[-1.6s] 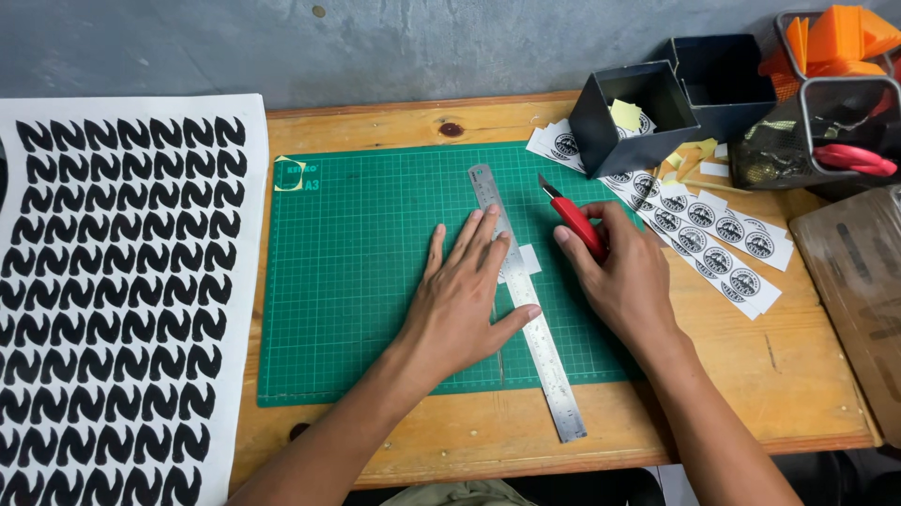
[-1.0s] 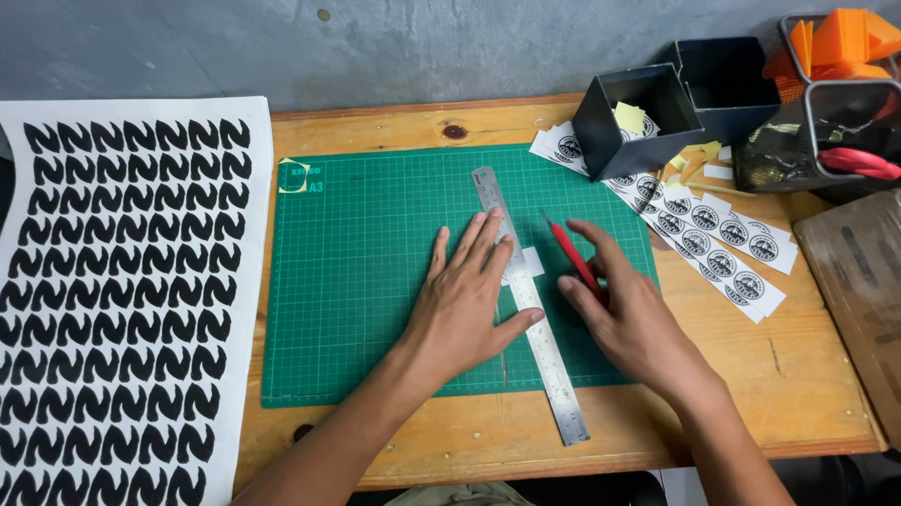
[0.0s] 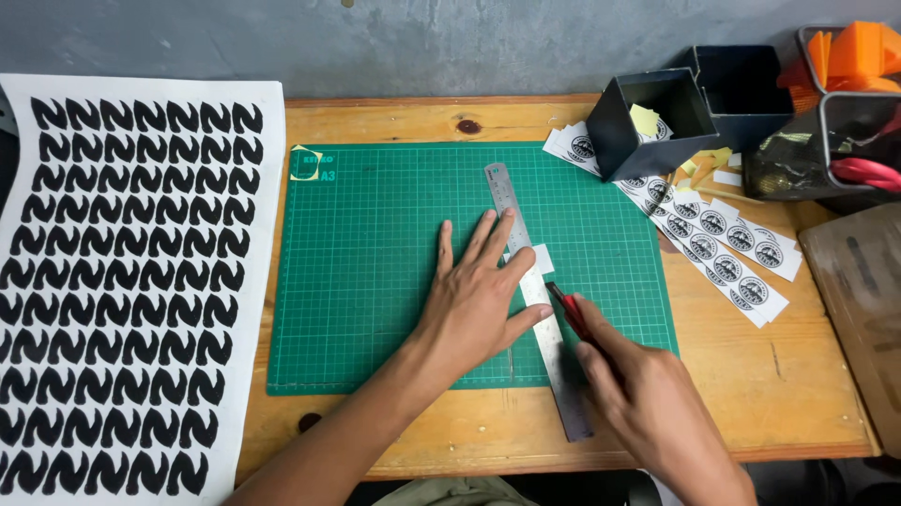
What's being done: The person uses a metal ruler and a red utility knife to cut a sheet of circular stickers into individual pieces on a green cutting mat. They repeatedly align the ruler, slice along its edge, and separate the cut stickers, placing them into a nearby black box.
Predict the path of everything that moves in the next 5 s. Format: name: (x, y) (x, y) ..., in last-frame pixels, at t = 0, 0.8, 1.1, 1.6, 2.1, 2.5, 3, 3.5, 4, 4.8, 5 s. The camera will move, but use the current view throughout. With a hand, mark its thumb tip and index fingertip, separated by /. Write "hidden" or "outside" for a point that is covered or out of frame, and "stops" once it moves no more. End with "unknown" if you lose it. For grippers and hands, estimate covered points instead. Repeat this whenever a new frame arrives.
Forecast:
red utility knife: (577, 319) (550, 299) (597, 323) (626, 242) (646, 260) stops
single square-cut sticker: hidden hidden hidden hidden hidden hidden hidden (532, 255) (561, 255) hidden hidden
small white paper offcut: (543, 259) (543, 259) (543, 259) (543, 259) (544, 257) (554, 243) (569, 222) (598, 203) hidden hidden hidden
left hand: (550, 309)/(526, 267) (547, 307)/(527, 267) (551, 310)/(528, 262) (546, 316)/(525, 271) (543, 320)/(527, 270) (541, 318)/(527, 271) (550, 281)/(531, 215) (542, 255)/(525, 265) (548, 259)/(547, 277) (543, 253)/(551, 260) (544, 254)/(552, 261)
right hand: (584, 352)/(573, 296) (553, 327)/(555, 269) (604, 345)/(590, 285) (588, 263)/(593, 206) (549, 273)/(529, 207) (548, 259)/(535, 187) (577, 228)/(589, 155) (602, 206)/(626, 140) (713, 154)/(718, 129) (711, 176)/(700, 171) (685, 211)/(673, 205)

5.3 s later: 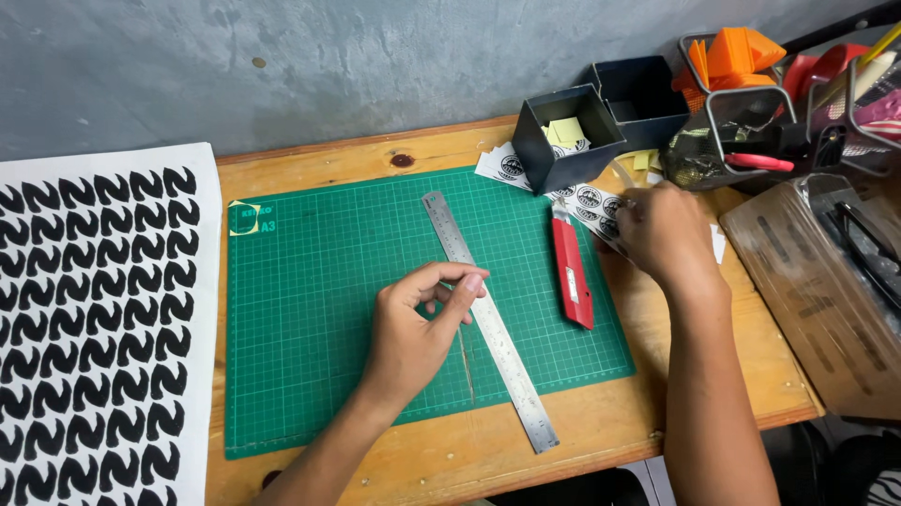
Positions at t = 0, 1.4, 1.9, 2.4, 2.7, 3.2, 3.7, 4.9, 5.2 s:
metal ruler: (489, 322) (489, 322) (489, 322) (489, 322) (489, 322) (489, 322) (489, 322) (487, 326) (510, 312)
strip of round stickers: (608, 207) (608, 207) (608, 211) (587, 213) (580, 224) (599, 214) hidden (336, 330) (340, 327)
left hand: (477, 280)/(486, 279) (480, 281)/(488, 281) (477, 280)/(486, 280) (476, 279)/(485, 278) (477, 280)/(483, 278) (475, 279)/(484, 281) (424, 254)/(476, 259) (431, 294)/(416, 253) (415, 290)/(410, 247)
right hand: (626, 220)/(621, 220) (646, 203)/(644, 199) (608, 207)/(603, 193) (589, 215)/(589, 185) (583, 223)/(588, 200) (636, 201)/(621, 208) (553, 252)/(547, 235) (468, 306)/(473, 255) (507, 300)/(500, 240)

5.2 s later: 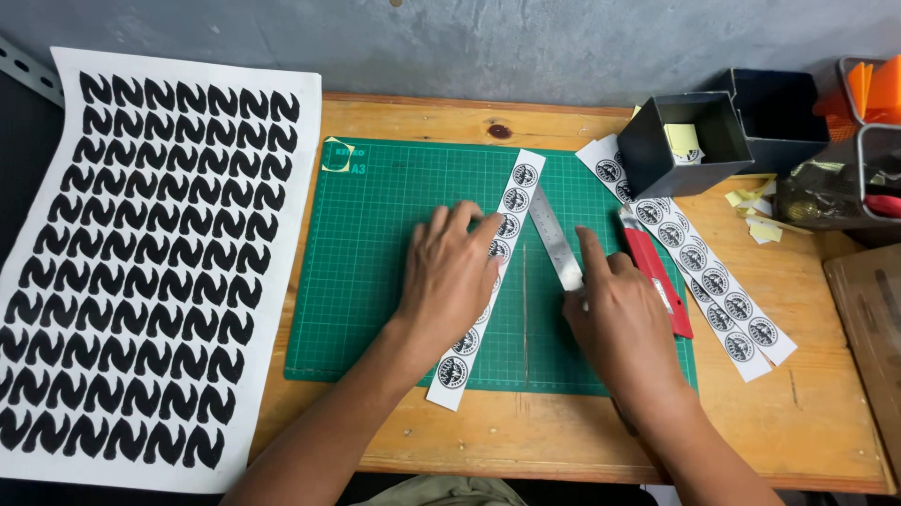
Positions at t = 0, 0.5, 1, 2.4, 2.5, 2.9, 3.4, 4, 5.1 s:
metal ruler: (581, 308) (582, 307) (620, 224) (570, 280) (568, 278) (567, 279) (588, 276) (603, 276) (607, 280)
red utility knife: (655, 275) (655, 275) (655, 275) (641, 248) (640, 245) (591, 261) (605, 260) (617, 258) (622, 261)
strip of round stickers: (490, 277) (490, 271) (492, 272) (463, 272) (463, 271) (460, 279) (466, 288) (480, 224) (503, 254)
left hand: (492, 264)/(497, 220) (498, 281)/(508, 217) (514, 272)/(522, 215) (580, 319)/(572, 243) (574, 312)/(566, 240) (508, 288)/(515, 240) (502, 278)/(507, 259) (485, 227)/(476, 235) (502, 312)/(448, 362)
right hand: (581, 295)/(588, 233) (573, 300)/(569, 254) (616, 233)/(616, 222) (615, 261)/(658, 232) (618, 261)/(656, 248) (552, 279)/(581, 268) (590, 290)/(604, 235) (606, 287)/(620, 232) (604, 283)/(626, 237)

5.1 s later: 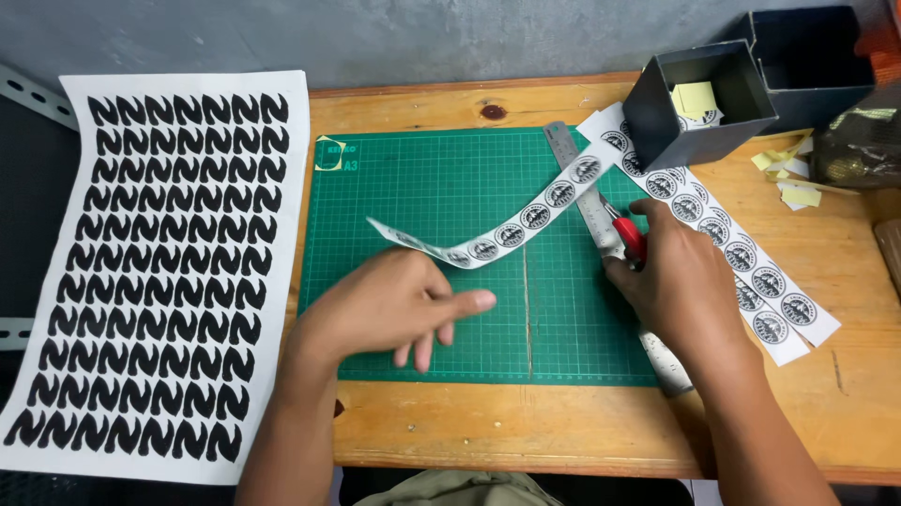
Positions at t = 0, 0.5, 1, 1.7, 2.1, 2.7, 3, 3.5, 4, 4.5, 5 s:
metal ruler: (615, 260) (613, 251) (619, 250) (643, 224) (641, 217) (610, 261) (619, 264) (585, 278) (585, 279) (594, 274) (601, 270)
red utility knife: (631, 239) (630, 236) (639, 230) (675, 218) (670, 214) (632, 244) (638, 241) (620, 250) (639, 234) stops
strip of round stickers: (496, 242) (481, 198) (484, 199) (485, 206) (495, 209) (470, 272) (469, 273) (471, 276) (479, 271) (485, 272) (487, 271)
left hand: (494, 304)/(441, 357) (543, 252)/(519, 176) (485, 215)/(496, 176) (454, 228)/(489, 211) (522, 215)/(532, 149) (461, 296)/(499, 272) (537, 347)/(498, 270) (571, 352)/(528, 263) (620, 341)/(591, 227) (615, 326)/(581, 221) (619, 324)/(594, 219)
right hand: (613, 264)/(637, 211) (622, 263)/(644, 205) (618, 262)/(639, 206) (652, 228)/(681, 247) (646, 215)/(671, 239) (625, 269)/(619, 254) (627, 267)/(629, 257) (591, 276)/(607, 284) (610, 251)/(637, 251) (620, 245)/(656, 258) (620, 247)/(652, 259)

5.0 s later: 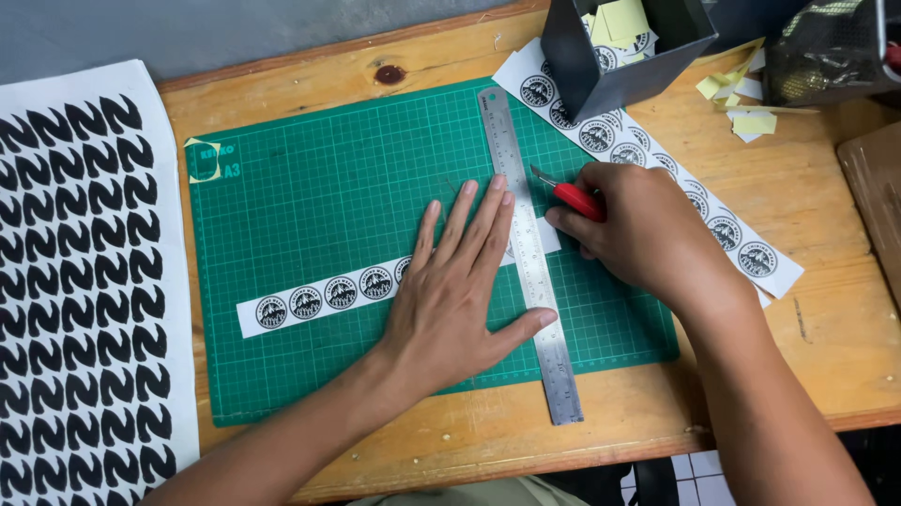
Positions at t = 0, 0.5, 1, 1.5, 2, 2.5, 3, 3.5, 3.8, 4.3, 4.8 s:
red utility knife: (580, 201) (583, 201) (578, 207) (577, 210) (576, 209) (578, 210) (579, 211) (565, 252) (538, 265) (566, 320) (580, 217)
left hand: (557, 311)/(513, 196) (557, 330)/(521, 215) (561, 327)/(516, 210) (559, 324)/(514, 210) (558, 323)/(515, 208) (559, 320)/(515, 206) (560, 317)/(517, 205) (559, 320)/(521, 237) (556, 316)/(523, 236) (557, 318)/(522, 236) (475, 259)/(496, 203)
right hand: (554, 217)/(590, 226) (554, 220)/(590, 231) (545, 230)/(590, 226) (547, 230)/(587, 227) (545, 228)/(585, 226) (545, 230)/(584, 224) (544, 228)/(589, 228) (564, 276)/(559, 217) (547, 283)/(544, 222) (572, 330)/(566, 272) (583, 250)/(587, 190)

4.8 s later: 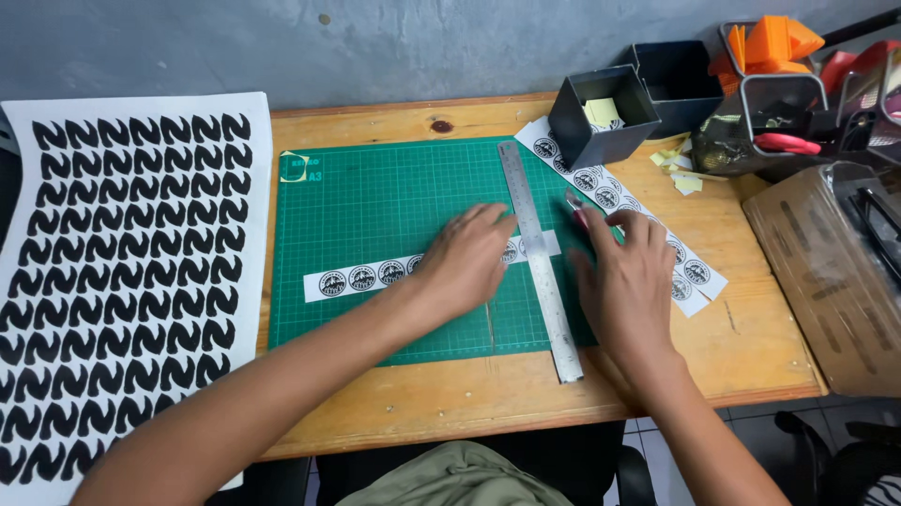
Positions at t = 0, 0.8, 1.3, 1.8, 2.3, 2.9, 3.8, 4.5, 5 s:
metal ruler: (538, 260) (567, 244) (562, 231) (562, 231) (562, 231) (562, 230) (487, 243) (483, 234) (484, 234)
red utility knife: (584, 221) (629, 222) (629, 222) (629, 222) (612, 190) (563, 200) (524, 209) (516, 190) (527, 179)
strip of round stickers: (432, 266) (434, 265) (411, 184) (385, 188) (387, 190) (400, 220) stops
left hand: (496, 265)/(516, 223) (487, 256)/(482, 243) (452, 194)/(453, 191) (435, 188)/(442, 184) (441, 191)/(448, 172) (449, 206)/(461, 193) (477, 230)/(467, 181) (500, 265)/(469, 182) (501, 265)/(471, 183)
right hand: (581, 256)/(586, 211) (574, 266)/(581, 227) (543, 207)/(544, 174) (637, 160)/(634, 155) (611, 217)/(624, 204) (558, 234)/(577, 185) (509, 225)/(515, 192) (506, 220)/(502, 182) (529, 215)/(530, 173)

